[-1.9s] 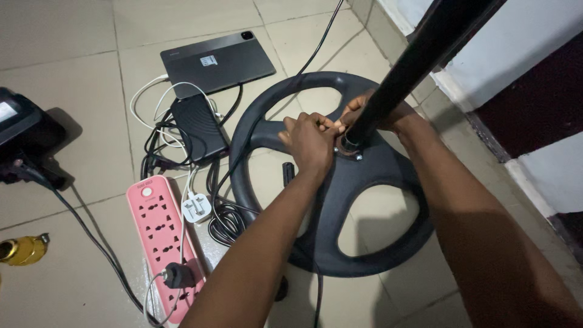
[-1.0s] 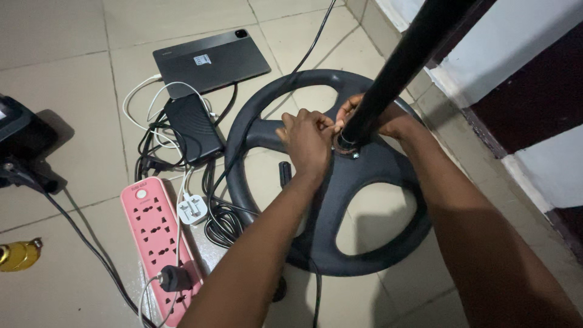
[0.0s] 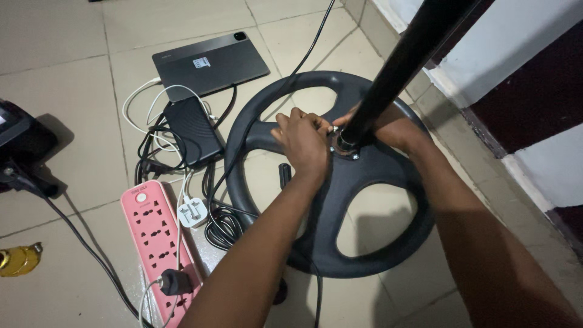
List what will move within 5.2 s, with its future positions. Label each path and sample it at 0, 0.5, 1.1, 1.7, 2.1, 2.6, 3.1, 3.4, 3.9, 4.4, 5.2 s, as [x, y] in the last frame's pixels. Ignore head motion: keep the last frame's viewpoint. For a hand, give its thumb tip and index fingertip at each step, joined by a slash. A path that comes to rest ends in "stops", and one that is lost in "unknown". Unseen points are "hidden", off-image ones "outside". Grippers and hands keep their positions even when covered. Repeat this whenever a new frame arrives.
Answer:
left hand: [329, 128]/[323, 126] [336, 131]/[328, 124] [328, 130]/[325, 128] [333, 128]/[327, 126] [329, 126]/[330, 123] [336, 128]/[328, 126] [335, 129]/[327, 125] [332, 126]/[329, 122] [332, 128]/[333, 121] [337, 126]/[335, 121] [314, 141]/[329, 109]
right hand: [350, 120]/[341, 124] [337, 128]/[339, 121] [345, 126]/[345, 125] [351, 122]/[337, 122] [351, 123]/[340, 124] [352, 120]/[336, 120] [347, 118]/[335, 118] [346, 118]/[336, 117] [354, 114]/[337, 111] [367, 122]/[344, 116] [324, 163]/[340, 132]

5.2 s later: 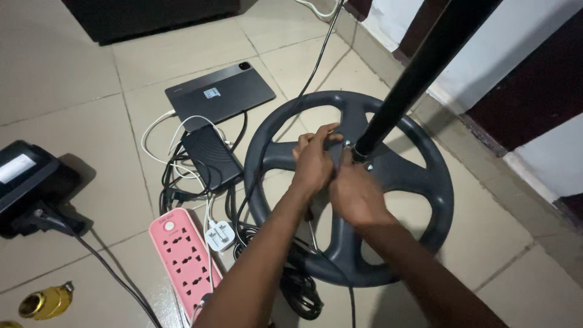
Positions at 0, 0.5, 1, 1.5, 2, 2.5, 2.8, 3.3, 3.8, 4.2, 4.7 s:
small silver screw: hidden hidden hidden hidden [244, 186] [19, 313] [25, 320] [23, 325] outside outside outside
left hand: [324, 158]/[336, 127] [332, 138]/[336, 123] [333, 137]/[336, 126] [324, 148]/[329, 136] [247, 185]/[249, 181] [10, 323]/[28, 301] outside/[18, 318] outside/[45, 318] outside/[51, 323] outside/[41, 327] outside
right hand: [336, 178]/[348, 148] [326, 172]/[358, 141] [324, 169]/[353, 143] [326, 173]/[336, 140] [244, 183]/[254, 184] [24, 320]/[57, 301] [30, 307]/[36, 306] [62, 297]/[40, 289] [55, 300]/[44, 296] [24, 326]/[21, 318] outside

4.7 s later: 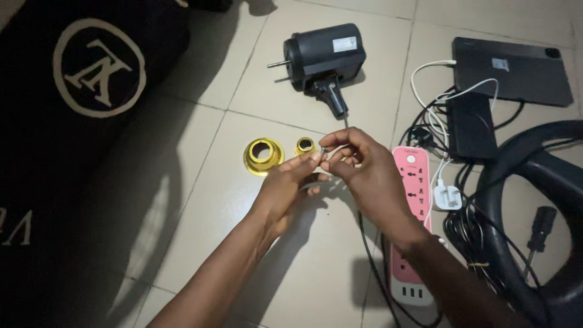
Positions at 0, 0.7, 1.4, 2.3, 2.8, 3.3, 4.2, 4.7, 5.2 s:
black-handled screwdriver: [537, 241] [537, 241] [537, 241] [537, 241] [537, 241] [537, 241] [537, 241] [537, 241] [524, 216]
small silver screw: [324, 151] [565, 190] outside outside outside hidden hidden hidden hidden
left hand: [316, 154]/[328, 158] [545, 190]/[563, 205] outside outside outside outside outside [523, 206]/[529, 198] [519, 202]/[523, 196]
right hand: [326, 162]/[323, 145] outside/[568, 184] outside outside outside outside outside [557, 213]/[568, 210] [544, 215]/[555, 205]

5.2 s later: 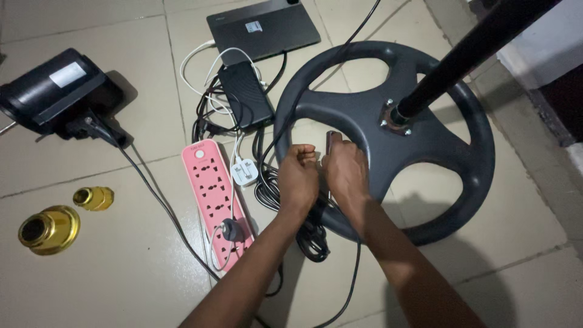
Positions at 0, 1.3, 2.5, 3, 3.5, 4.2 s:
black-handled screwdriver: [330, 159] [508, 86] [506, 87] [503, 89] [511, 92] [533, 93]
left hand: [309, 158]/[311, 150] [406, 151]/[405, 128] [416, 150]/[409, 124] [422, 133]/[415, 123] [435, 122]/[426, 114] [447, 127]/[433, 111]
right hand: [330, 158]/[335, 144] [464, 93]/[490, 94] [455, 95]/[486, 90] [438, 99]/[479, 89] [437, 101]/[470, 99] [464, 99]/[504, 104]

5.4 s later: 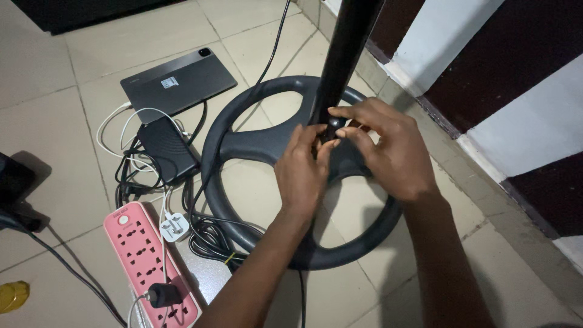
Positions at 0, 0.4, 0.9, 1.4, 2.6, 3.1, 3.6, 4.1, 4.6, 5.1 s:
left hand: [333, 143]/[320, 129] [330, 142]/[321, 131] [333, 146]/[319, 132] [333, 140]/[322, 126] [333, 142]/[327, 126] [330, 143]/[326, 126] [322, 135]/[321, 124] [329, 140]/[326, 121] [332, 136]/[324, 121] [338, 139]/[328, 119]
right hand: [340, 135]/[335, 113] [330, 128]/[348, 114] [325, 127]/[352, 128] [330, 130]/[353, 127] [322, 128]/[346, 113] [318, 130]/[354, 129] [324, 134]/[351, 126] [324, 128]/[351, 122] [322, 134]/[354, 131] [336, 127]/[346, 115]

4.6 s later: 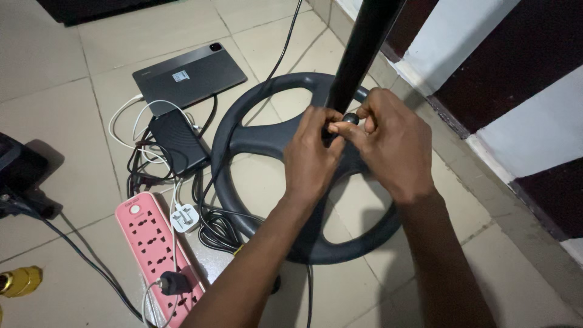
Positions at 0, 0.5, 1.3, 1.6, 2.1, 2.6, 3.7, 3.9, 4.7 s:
black-handled screwdriver: [345, 122] [348, 120] [336, 119] [327, 122] [321, 119] [318, 122] [320, 120] [322, 122] [302, 137]
left hand: [343, 133]/[336, 118] [350, 136]/[340, 115] [299, 158]/[295, 147] [304, 160]/[297, 151] [305, 152]/[299, 143] [302, 151]/[298, 145] [302, 150]/[298, 145] [302, 151]/[298, 145] [316, 139]/[303, 125]
right hand: [334, 130]/[366, 129] [348, 124]/[359, 112] [338, 120]/[344, 99] [330, 115]/[335, 99] [324, 114]/[332, 99] [321, 113]/[327, 100] [323, 113]/[334, 103] [322, 114]/[336, 107] [298, 116]/[334, 117]

